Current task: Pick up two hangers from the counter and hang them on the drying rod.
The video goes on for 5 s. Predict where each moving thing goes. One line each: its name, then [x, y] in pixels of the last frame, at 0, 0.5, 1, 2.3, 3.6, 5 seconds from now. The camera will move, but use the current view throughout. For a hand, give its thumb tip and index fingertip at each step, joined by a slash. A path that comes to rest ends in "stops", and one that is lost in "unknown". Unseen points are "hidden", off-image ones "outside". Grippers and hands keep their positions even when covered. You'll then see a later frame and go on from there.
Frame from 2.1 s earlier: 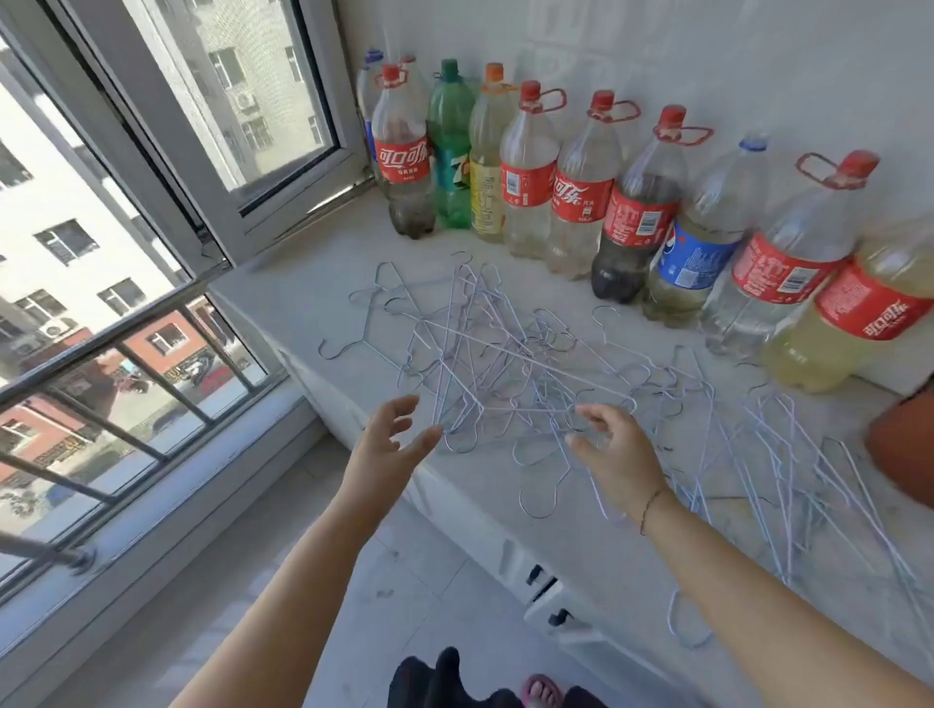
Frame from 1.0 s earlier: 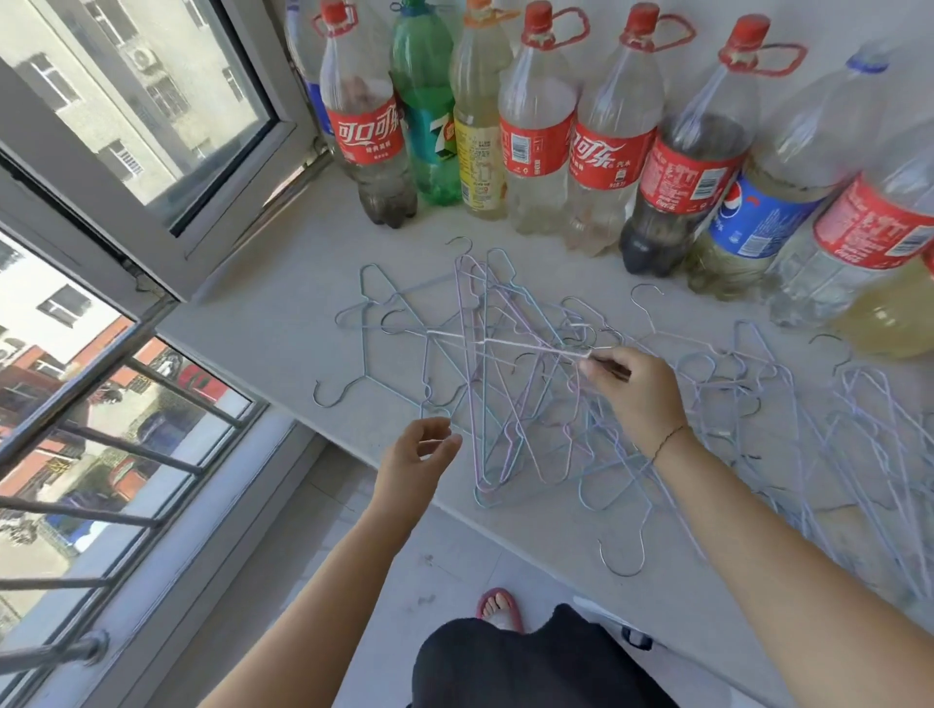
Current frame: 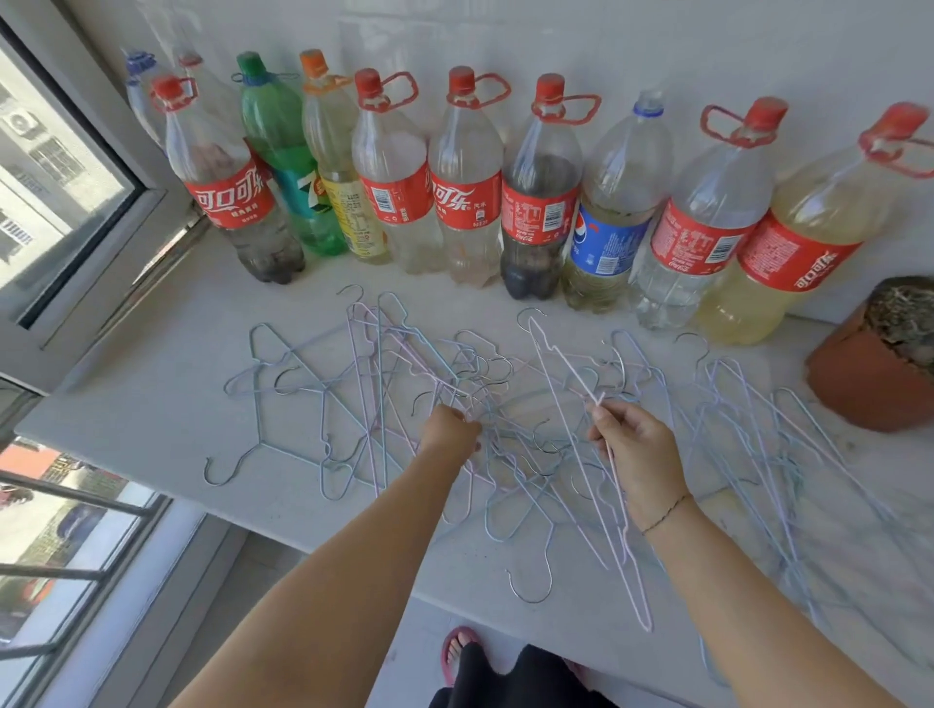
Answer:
pale pink wire hanger: [587, 455] [547, 441] [416, 540] hidden hidden hidden
small pink wire hanger: [438, 391] [422, 430] [238, 642] hidden hidden hidden
left hand: [476, 426]/[472, 427] [422, 408]/[429, 406] [243, 619]/[255, 598] unknown
right hand: [594, 408]/[587, 407] [540, 390]/[532, 390] [380, 482]/[358, 481] unknown

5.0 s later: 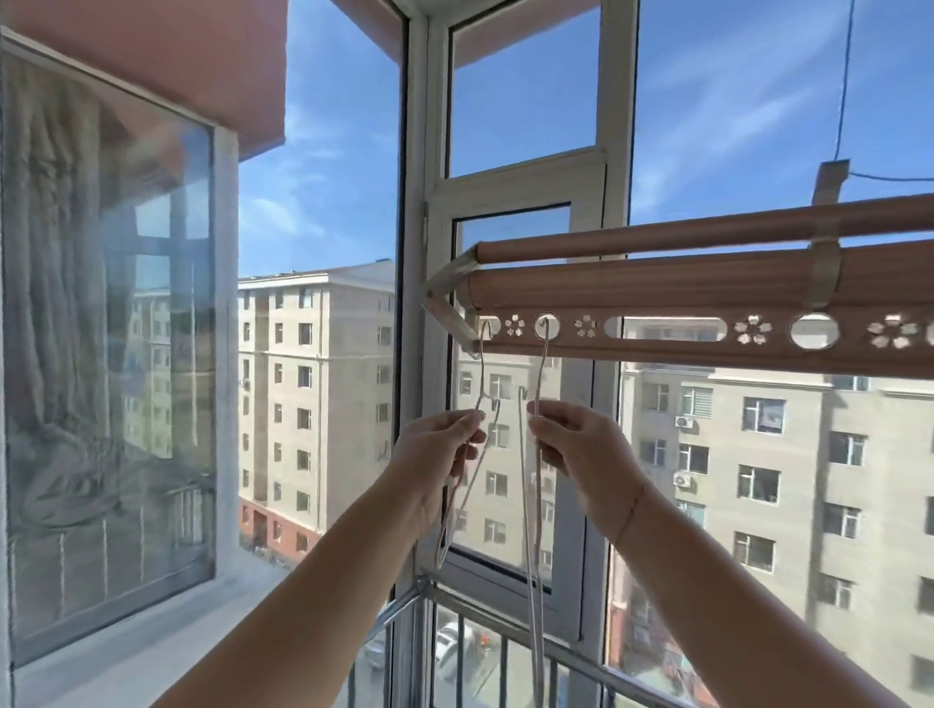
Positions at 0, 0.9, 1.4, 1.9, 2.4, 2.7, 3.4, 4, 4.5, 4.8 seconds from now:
pale pink wire hanger: [533, 504] [562, 509] [544, 502] [544, 502] hidden hidden hidden hidden hidden hidden
small pink wire hanger: [467, 467] [484, 478] [474, 471] [474, 471] hidden hidden hidden hidden hidden hidden
left hand: [476, 421]/[486, 420] [490, 430]/[500, 432] [406, 497]/[422, 511] [592, 675]/[610, 689] outside unknown
right hand: [529, 419]/[523, 404] [555, 431]/[551, 420] [591, 472]/[584, 468] [815, 699]/[816, 646] unknown

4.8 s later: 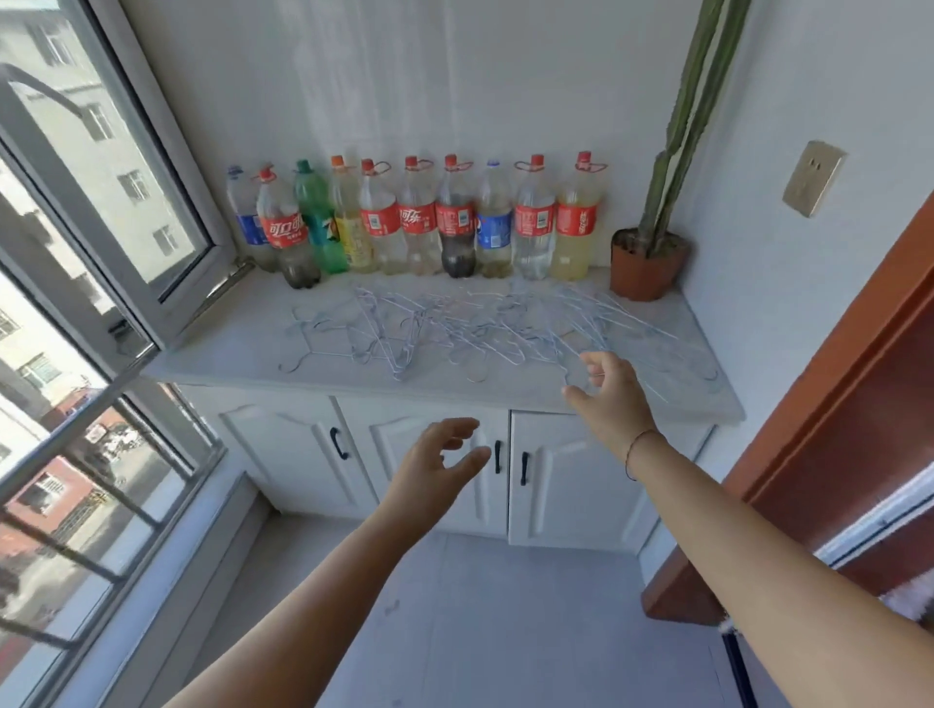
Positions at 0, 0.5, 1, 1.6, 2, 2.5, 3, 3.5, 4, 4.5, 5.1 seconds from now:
small pale lavender wire hanger: hidden [585, 324] [585, 324] [581, 326] [580, 325] [582, 318] [565, 304] [567, 289] [514, 260] [399, 300] outside
lavender-blue wire hanger: hidden [545, 333] [545, 333] [545, 333] [545, 333] [547, 345] [559, 355] [556, 339] [473, 329] [354, 386] outside
left hand: [484, 447]/[479, 422] [511, 327]/[504, 319] [511, 293]/[507, 290] [520, 304]/[517, 304] [540, 318]/[540, 320] [556, 330]/[556, 332] [555, 335]/[550, 340] [553, 302]/[557, 301] [478, 281]/[482, 279] [357, 355]/[359, 348] outside
right hand: [567, 384]/[579, 356] [564, 305]/[571, 291] [563, 289]/[571, 286] [560, 296]/[562, 297] [569, 298]/[566, 300] [572, 294]/[573, 296] [578, 284]/[577, 285] [577, 265]/[571, 269] [518, 241]/[510, 246] [402, 279]/[394, 289] outside

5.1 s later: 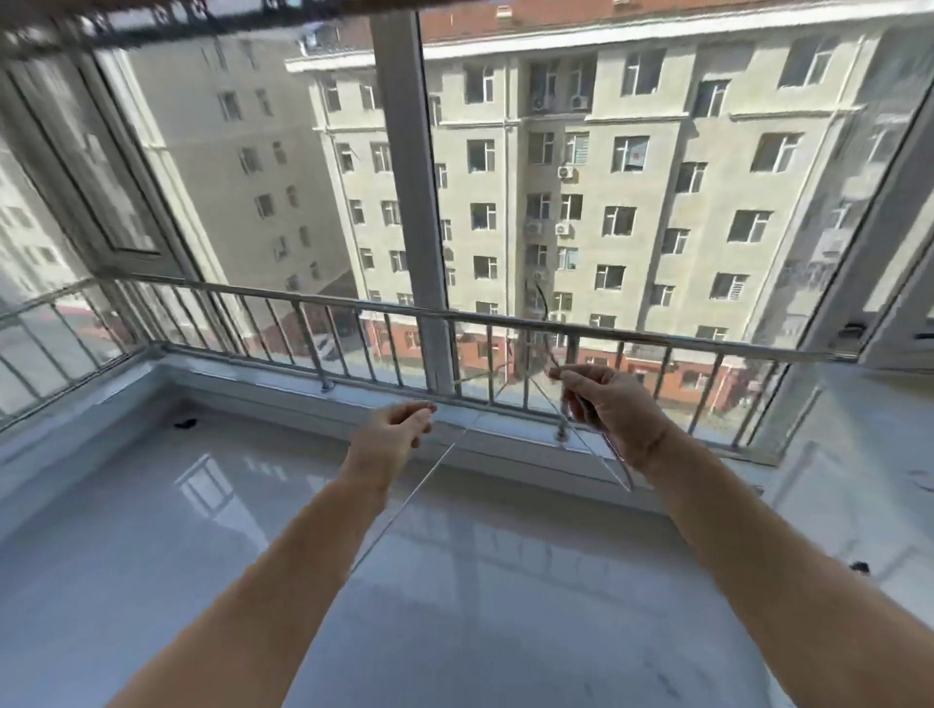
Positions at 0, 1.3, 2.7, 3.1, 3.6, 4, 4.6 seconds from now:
small pale lavender wire hanger: [569, 412] [66, 241] outside outside outside outside outside
lavender-blue wire hanger: [423, 460] outside outside outside outside outside outside
left hand: [424, 412]/[433, 405] outside outside outside outside outside outside
right hand: [562, 376]/[550, 377] [46, 220]/[39, 222] outside outside outside outside outside

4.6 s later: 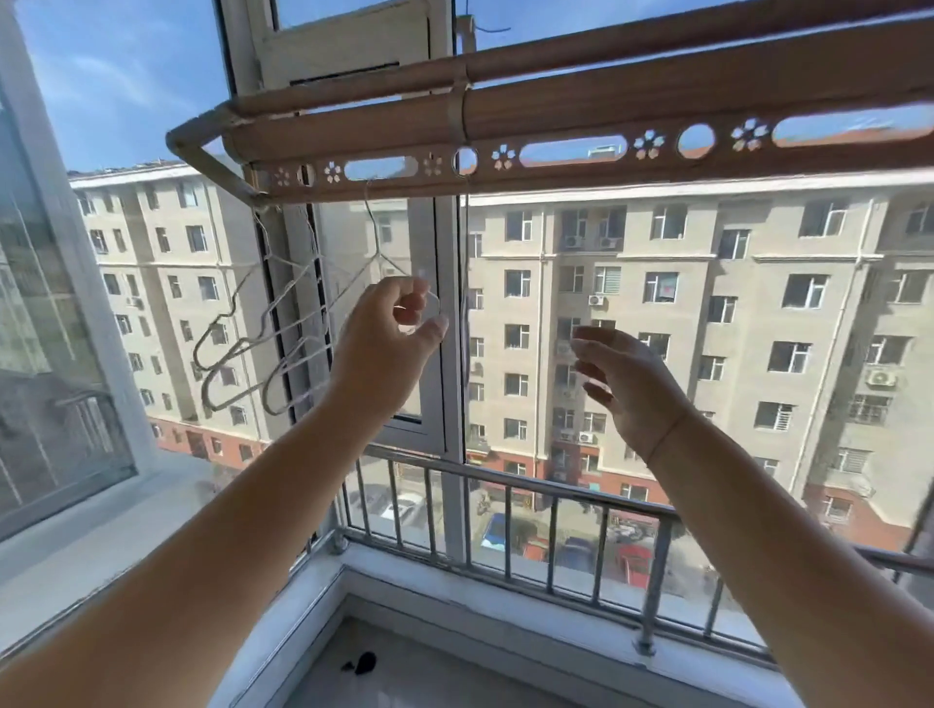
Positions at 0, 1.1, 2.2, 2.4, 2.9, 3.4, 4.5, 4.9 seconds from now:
left hand: [440, 313]/[426, 283] outside unknown
right hand: [572, 343]/[569, 331] outside unknown

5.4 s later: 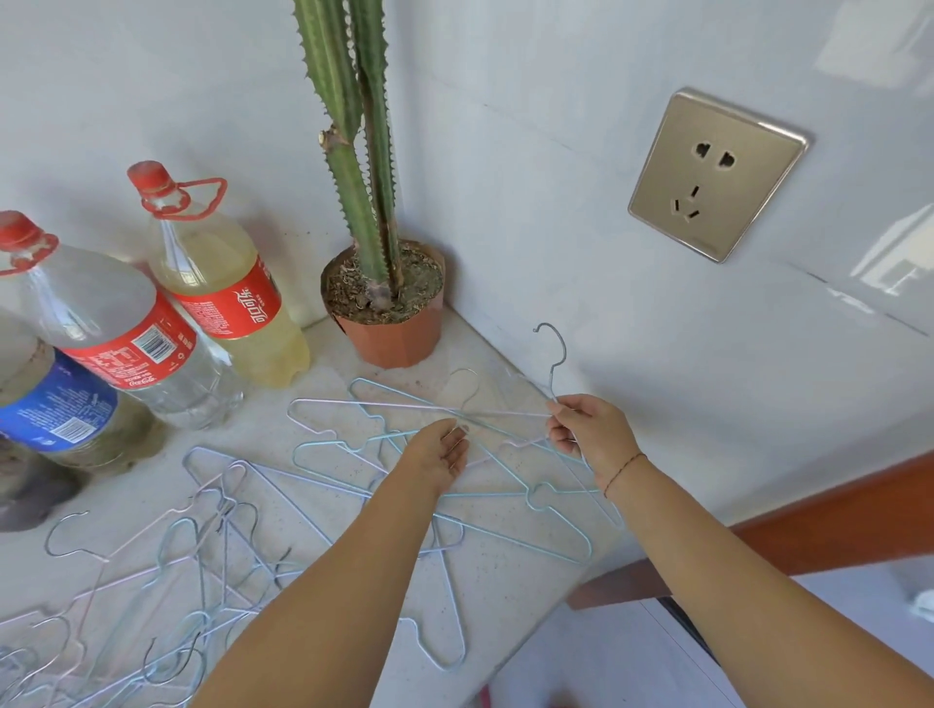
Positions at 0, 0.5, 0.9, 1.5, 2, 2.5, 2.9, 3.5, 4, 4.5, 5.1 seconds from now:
lilac wire hanger: [562, 445] [550, 463] [528, 561] hidden hidden hidden hidden hidden hidden hidden hidden
light blue wire hanger: [438, 489] [438, 504] outside hidden hidden hidden hidden hidden hidden hidden hidden
left hand: [460, 423]/[465, 428] [418, 469]/[427, 474] outside unknown
right hand: [550, 405]/[550, 409] [511, 404]/[515, 422] [472, 516]/[491, 553] unknown

